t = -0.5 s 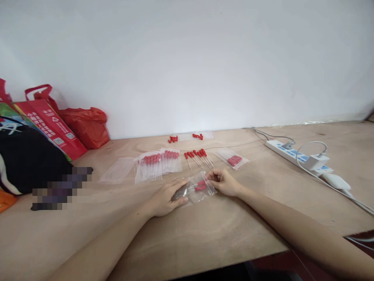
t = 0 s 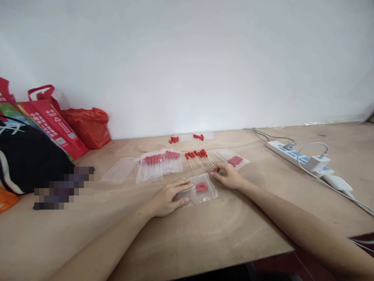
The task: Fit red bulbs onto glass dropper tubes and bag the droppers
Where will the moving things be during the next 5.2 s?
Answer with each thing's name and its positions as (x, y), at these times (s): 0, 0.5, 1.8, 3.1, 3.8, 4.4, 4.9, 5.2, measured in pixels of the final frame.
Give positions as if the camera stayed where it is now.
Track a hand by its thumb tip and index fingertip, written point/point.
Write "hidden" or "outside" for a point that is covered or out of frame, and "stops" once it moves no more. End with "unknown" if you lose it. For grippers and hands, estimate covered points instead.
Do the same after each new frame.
glass dropper with red bulb: (208, 158) (208, 157) (200, 181) (197, 184) hidden hidden hidden hidden
glass dropper with red bulb: hidden hidden (207, 157) hidden (212, 172) (197, 181) (197, 184) hidden
left hand: (188, 201)/(193, 185) (188, 201)/(194, 186) (189, 200)/(194, 182) (188, 201)/(196, 188) (189, 201)/(196, 187) (189, 201)/(197, 187) (189, 201)/(199, 190) (189, 202)/(200, 191)
right hand: (212, 174)/(211, 175) (205, 158)/(207, 153) (206, 180)/(204, 181) unknown

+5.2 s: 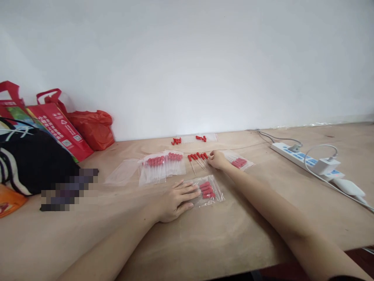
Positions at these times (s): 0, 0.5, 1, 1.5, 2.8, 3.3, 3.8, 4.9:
clear zip bag: (203, 192) (203, 192) (203, 191) (202, 191) (202, 190) (202, 190) (202, 189) (220, 180)
glass dropper with red bulb: (209, 159) (225, 164) (223, 170) (225, 175) (207, 185) (203, 187) hidden hidden
right hand: (209, 160)/(210, 157) (223, 161)/(226, 150) (222, 167)/(228, 161) (226, 171)/(231, 168) (211, 187)/(214, 187) (211, 189)/(215, 190) (213, 177)/(214, 185) (228, 164)/(233, 168)

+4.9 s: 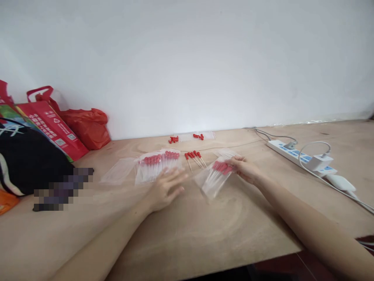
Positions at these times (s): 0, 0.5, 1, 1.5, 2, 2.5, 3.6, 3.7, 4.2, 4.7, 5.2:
clear zip bag: (216, 178) (232, 158) stops
clear zip bag: (119, 171) (121, 168) (149, 175) (193, 185) (194, 185) (194, 185) (193, 185) (194, 185) (197, 187) stops
glass dropper with red bulb: (203, 159) (203, 159) (203, 159) (202, 159) (211, 159) (222, 165) (201, 184) (199, 187) (200, 192) stops
glass dropper with red bulb: hidden (200, 158) (200, 158) (200, 158) (200, 158) (200, 158) (200, 158) (200, 158) (205, 156) (215, 152) (217, 169)
left hand: (179, 187)/(186, 176) (125, 170)/(120, 172) unknown
right hand: (224, 162)/(229, 166) (234, 159)/(238, 165) (221, 165)/(223, 160) (199, 158)/(203, 157) (210, 156)/(213, 146) (222, 161)/(226, 158) (209, 183)/(206, 183) (208, 183)/(205, 187) (209, 160)/(208, 159) (215, 152)/(216, 141) (218, 165)/(223, 164)

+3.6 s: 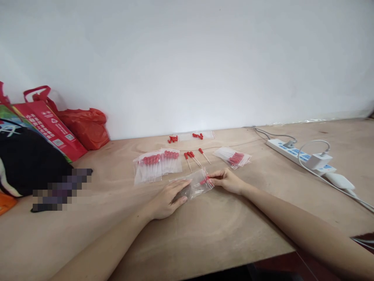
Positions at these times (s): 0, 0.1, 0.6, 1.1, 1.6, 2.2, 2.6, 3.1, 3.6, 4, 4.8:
glass dropper with red bulb: (200, 183) (199, 187) (200, 192) (200, 192) (200, 192) (200, 192) (200, 192) (200, 192) (200, 192) hidden hidden
glass dropper with red bulb: (204, 155) (204, 155) (204, 156) (215, 152) (216, 168) (201, 183) (198, 189) (198, 189) (198, 189) hidden hidden
glass dropper with red bulb: (195, 159) (195, 159) (195, 159) (195, 159) (195, 159) (195, 159) (195, 159) (195, 159) (221, 165) (203, 178) (197, 185)
left hand: (186, 198)/(191, 182) (186, 199)/(192, 184) (186, 201)/(186, 197) (186, 202)/(191, 191) (187, 201)/(191, 185) (187, 201)/(191, 183) (186, 202)/(194, 191) (186, 203)/(194, 191) (186, 202)/(194, 189) (187, 202)/(191, 179) (186, 203)/(192, 189)
right hand: (209, 183)/(205, 183) (208, 183)/(204, 187) (209, 160)/(208, 158) (214, 152)/(216, 141) (218, 164)/(223, 163) (207, 179)/(209, 181) (210, 164)/(209, 165) (193, 158)/(195, 155) (220, 162)/(226, 157) (206, 177)/(208, 176) (197, 159)/(196, 152)

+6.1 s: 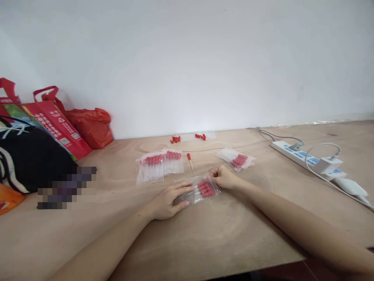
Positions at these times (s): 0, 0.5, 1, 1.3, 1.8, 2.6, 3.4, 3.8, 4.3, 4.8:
clear zip bag: (199, 189) (199, 189) (199, 189) (200, 189) (199, 188) (201, 191) (204, 164) (201, 162) stops
glass dropper with red bulb: (191, 162) (190, 160) (225, 164) (220, 169) (218, 172) (202, 187) hidden hidden hidden hidden
left hand: (188, 203)/(197, 189) (188, 205)/(196, 193) (189, 204)/(197, 186) (188, 203)/(198, 187) (188, 203)/(197, 188) (189, 206)/(202, 195) (198, 179)/(201, 176) (192, 173)/(199, 170) (194, 171)/(195, 172) (193, 173)/(195, 173)
right hand: (208, 180)/(212, 185) (188, 163)/(189, 156) (223, 160)/(230, 151) (221, 165)/(227, 161) (220, 168)/(226, 167) (217, 184)/(215, 183) (214, 174)/(211, 176) (219, 173)/(210, 167) (213, 168)/(212, 171) (214, 170)/(210, 171)

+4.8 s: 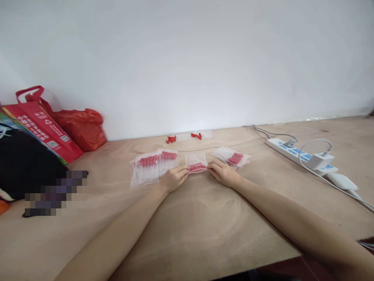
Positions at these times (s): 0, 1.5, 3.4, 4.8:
clear zip bag: (196, 162) (194, 161) (202, 156) (203, 158)
zip bag of red droppers: (168, 161) (168, 161) (169, 161) (187, 172)
left hand: (189, 173)/(191, 173) (198, 173)/(199, 173) (166, 149)/(164, 150) (180, 181)/(180, 186)
right hand: (209, 170)/(206, 171) (202, 171)/(201, 171) (208, 165)/(206, 163) (199, 184)/(199, 179)

